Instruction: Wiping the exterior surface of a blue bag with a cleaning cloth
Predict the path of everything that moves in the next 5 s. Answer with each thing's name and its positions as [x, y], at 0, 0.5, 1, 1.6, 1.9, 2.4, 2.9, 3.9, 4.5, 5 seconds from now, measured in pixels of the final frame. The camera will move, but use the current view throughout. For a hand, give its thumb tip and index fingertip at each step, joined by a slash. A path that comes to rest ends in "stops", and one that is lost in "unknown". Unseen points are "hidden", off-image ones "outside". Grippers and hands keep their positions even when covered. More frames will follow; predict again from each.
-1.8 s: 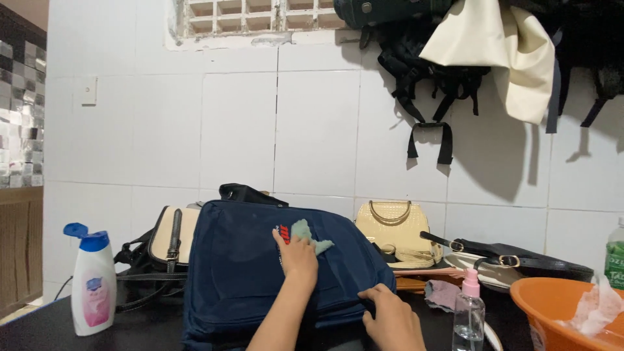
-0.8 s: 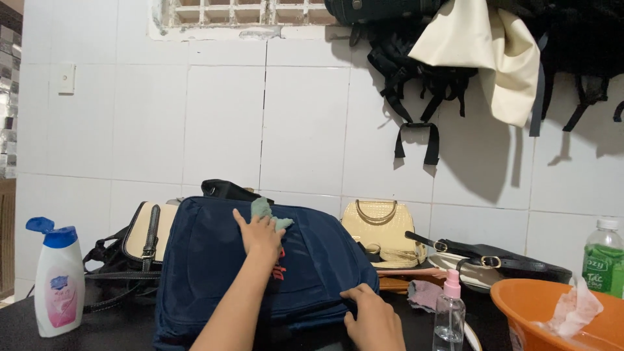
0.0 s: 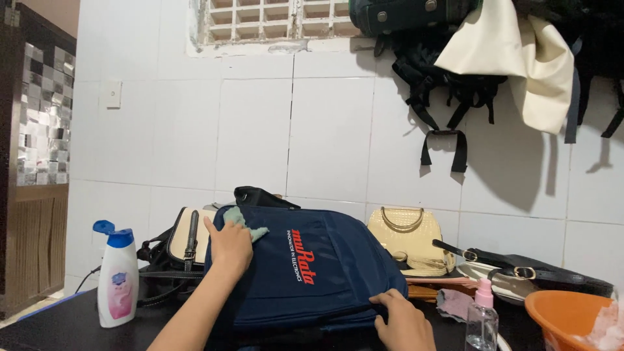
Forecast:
light green cleaning cloth: [240, 222] [232, 248] [233, 281] [256, 282] [286, 280] [307, 278] [307, 278] [302, 251] [282, 241] [235, 232]
left hand: [241, 245]/[244, 246] [236, 267]/[239, 267] [258, 305]/[247, 308] [292, 311]/[275, 312] [325, 310]/[305, 315] [345, 307]/[319, 315] [343, 308]/[319, 312] [324, 271]/[307, 278] [307, 261]/[291, 266] [250, 252]/[248, 251]
right hand: [379, 315]/[369, 303] [377, 315]/[370, 305] [373, 316]/[367, 307] [373, 315]/[366, 306] [372, 316]/[366, 305] [371, 317]/[365, 305] [371, 319]/[364, 305] [370, 321]/[364, 306] [372, 326]/[365, 310] [375, 326]/[366, 311]

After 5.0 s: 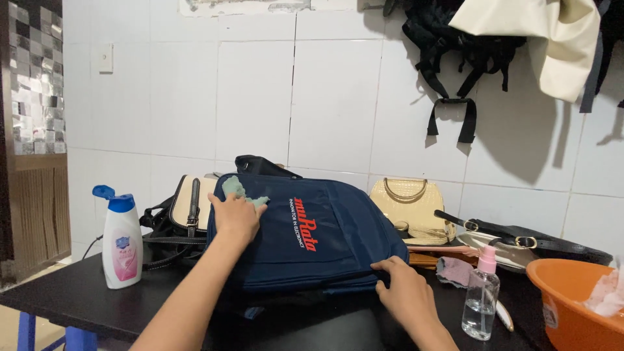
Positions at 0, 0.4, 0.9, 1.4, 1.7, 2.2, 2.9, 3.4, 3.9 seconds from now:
light green cleaning cloth: [239, 192] [236, 210] [243, 241] [266, 247] [314, 257] [346, 254] [319, 262] [250, 270] [220, 248]
left hand: [255, 211]/[252, 212] [272, 223]/[248, 241] [284, 258]/[255, 274] [293, 272]/[277, 258] [339, 293]/[325, 266] [369, 280]/[354, 267] [337, 290]/[326, 286] [253, 294]/[257, 286] [230, 274]/[232, 258]

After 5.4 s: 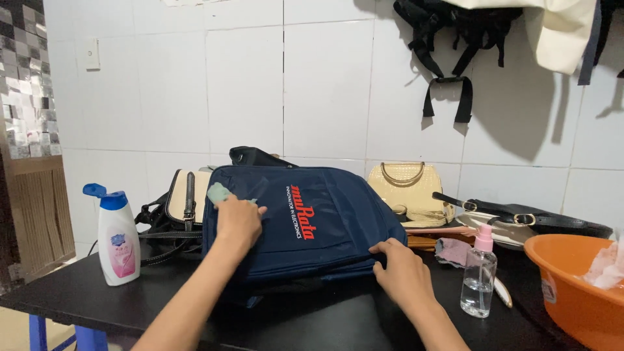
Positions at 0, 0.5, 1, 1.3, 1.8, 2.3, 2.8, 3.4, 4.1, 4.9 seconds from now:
light green cleaning cloth: [223, 196] [259, 209] [312, 229] [359, 240] [358, 240] [301, 247] [254, 255] [265, 244] [276, 247] [325, 238]
left hand: [264, 209]/[247, 215] [293, 221]/[277, 236] [347, 244]/[329, 257] [385, 266]/[371, 268] [378, 271]/[373, 273] [316, 269]/[313, 269] [273, 286]/[269, 275] [297, 271]/[280, 281] [293, 285]/[293, 269] [333, 272]/[341, 270]
right hand: [378, 264]/[371, 254] [378, 264]/[371, 254] [378, 266]/[372, 255] [388, 267]/[373, 256] stops

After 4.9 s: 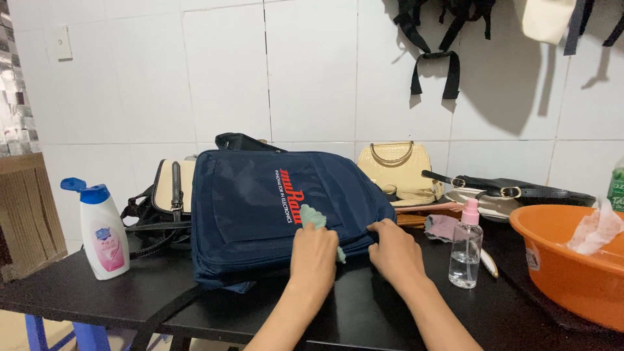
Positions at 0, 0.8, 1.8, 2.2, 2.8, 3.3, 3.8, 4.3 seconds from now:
navy blue backpack with red logo: [288, 211] [287, 211] [288, 209] [289, 208] [289, 210] [290, 209] [295, 212] [303, 216]
light green cleaning cloth: [315, 221] [312, 226] [222, 249] [205, 246] [185, 234] [181, 243] [189, 234] [208, 252]
left hand: [324, 253]/[332, 252] [317, 250]/[315, 250] [229, 275]/[237, 268] [213, 269]/[221, 254] [200, 247]/[201, 240] [191, 264]/[198, 253] [202, 240]/[205, 236] [224, 266]/[225, 258]
right hand: [380, 246]/[369, 228] [376, 246]/[370, 229] [378, 244]/[370, 229] [379, 243]/[369, 229] [379, 245]/[370, 229] [380, 244]/[371, 230] [372, 237]/[375, 228] [373, 229]/[380, 224]

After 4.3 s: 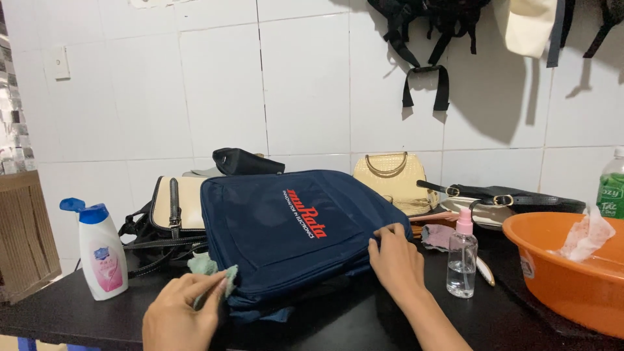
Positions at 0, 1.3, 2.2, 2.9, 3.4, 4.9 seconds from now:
light green cleaning cloth: [208, 269] [216, 256] [224, 272] [198, 226] [221, 266] [213, 234]
left hand: [223, 282]/[225, 274] [234, 270]/[238, 267] [243, 287]/[246, 281] [213, 236]/[215, 233] [236, 279]/[240, 272] [211, 244]/[217, 237]

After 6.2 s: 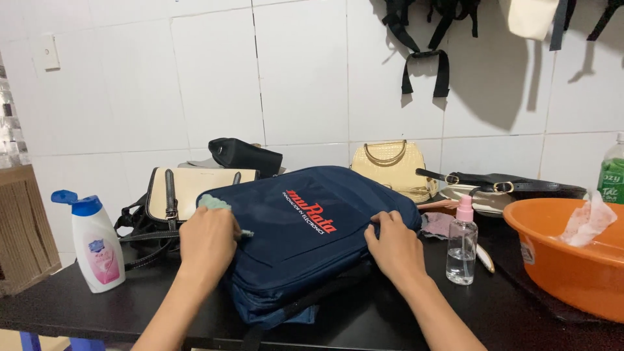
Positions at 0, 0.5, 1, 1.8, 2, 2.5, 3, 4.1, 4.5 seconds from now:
light green cleaning cloth: [217, 209] [254, 210] [269, 231] [202, 195] [210, 209] [238, 232] [250, 223] [217, 200] [226, 213]
left hand: [227, 235]/[234, 235] [252, 235]/[266, 232] [270, 253]/[278, 252] [210, 215]/[213, 213] [215, 223]/[216, 222] [240, 255]/[247, 254] [250, 243]/[258, 243] [221, 211]/[225, 215] [227, 231]/[236, 235]

